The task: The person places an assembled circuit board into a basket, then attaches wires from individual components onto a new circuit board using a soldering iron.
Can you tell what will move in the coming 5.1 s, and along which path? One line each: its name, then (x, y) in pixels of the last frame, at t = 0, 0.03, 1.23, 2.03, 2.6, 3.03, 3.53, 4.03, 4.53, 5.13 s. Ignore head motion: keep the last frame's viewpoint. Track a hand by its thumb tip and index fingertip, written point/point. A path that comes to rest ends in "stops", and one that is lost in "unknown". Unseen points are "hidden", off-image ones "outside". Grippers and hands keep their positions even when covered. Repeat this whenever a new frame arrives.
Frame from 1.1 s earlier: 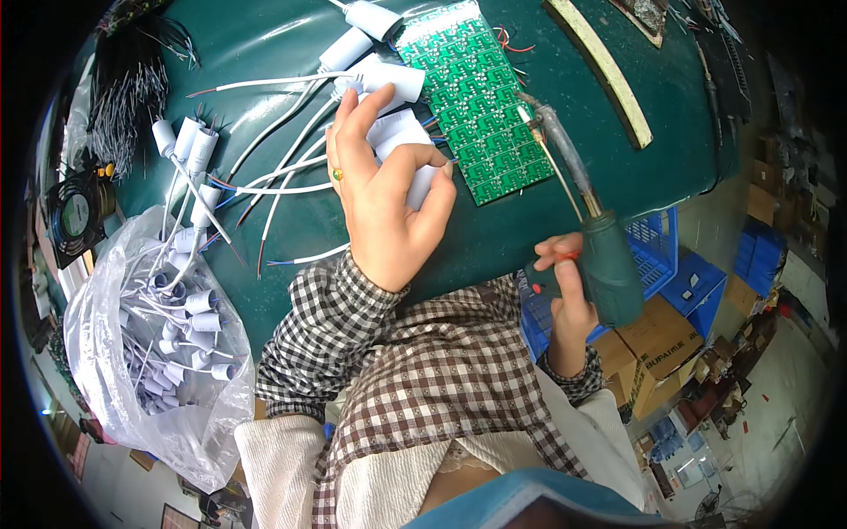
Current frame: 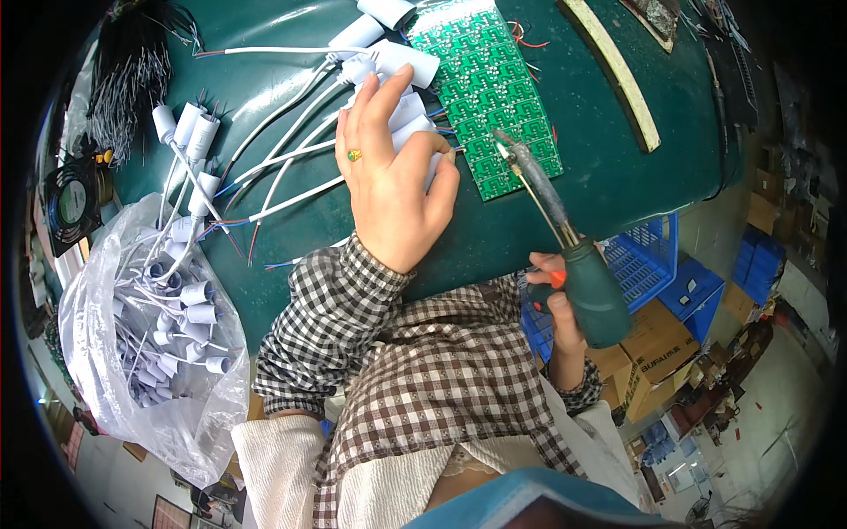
soldering iron with green handle: (572, 246) (570, 246) (559, 252) (549, 249) (553, 255) (552, 254) (551, 252) (559, 256) stops
right hand: (536, 291)/(556, 240) (535, 291)/(558, 238) (518, 295)/(550, 239) (505, 299)/(540, 247) (505, 304)/(538, 253) (508, 305)/(539, 254) (508, 299)/(535, 258) (512, 307)/(546, 255) (516, 304)/(554, 247) (515, 305)/(552, 247)

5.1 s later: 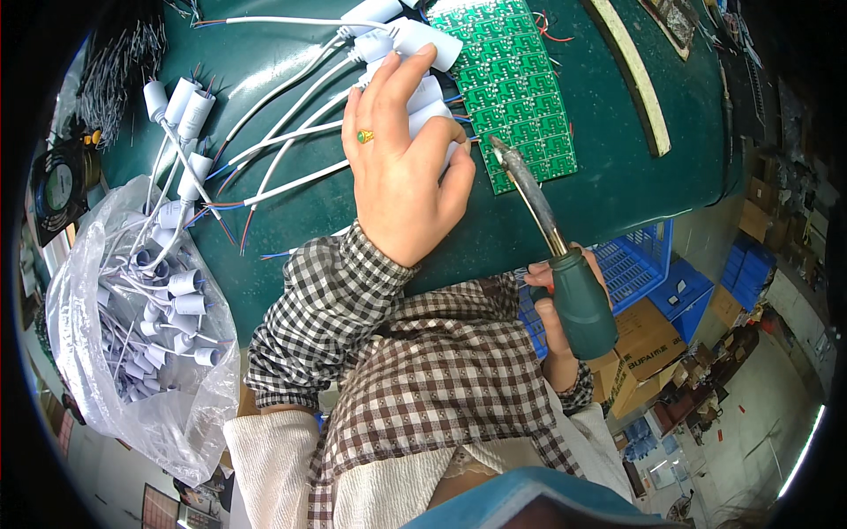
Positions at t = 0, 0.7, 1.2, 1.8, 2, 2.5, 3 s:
soldering iron with green handle: (562, 254) (558, 253) (557, 251) (557, 254) (557, 254) (565, 251) (580, 244)
right hand: (517, 302)/(555, 244) (513, 302)/(544, 251) (513, 300)/(541, 254) (510, 304)/(543, 257) (511, 302)/(542, 257) (520, 296)/(554, 245) (546, 293)/(560, 244)

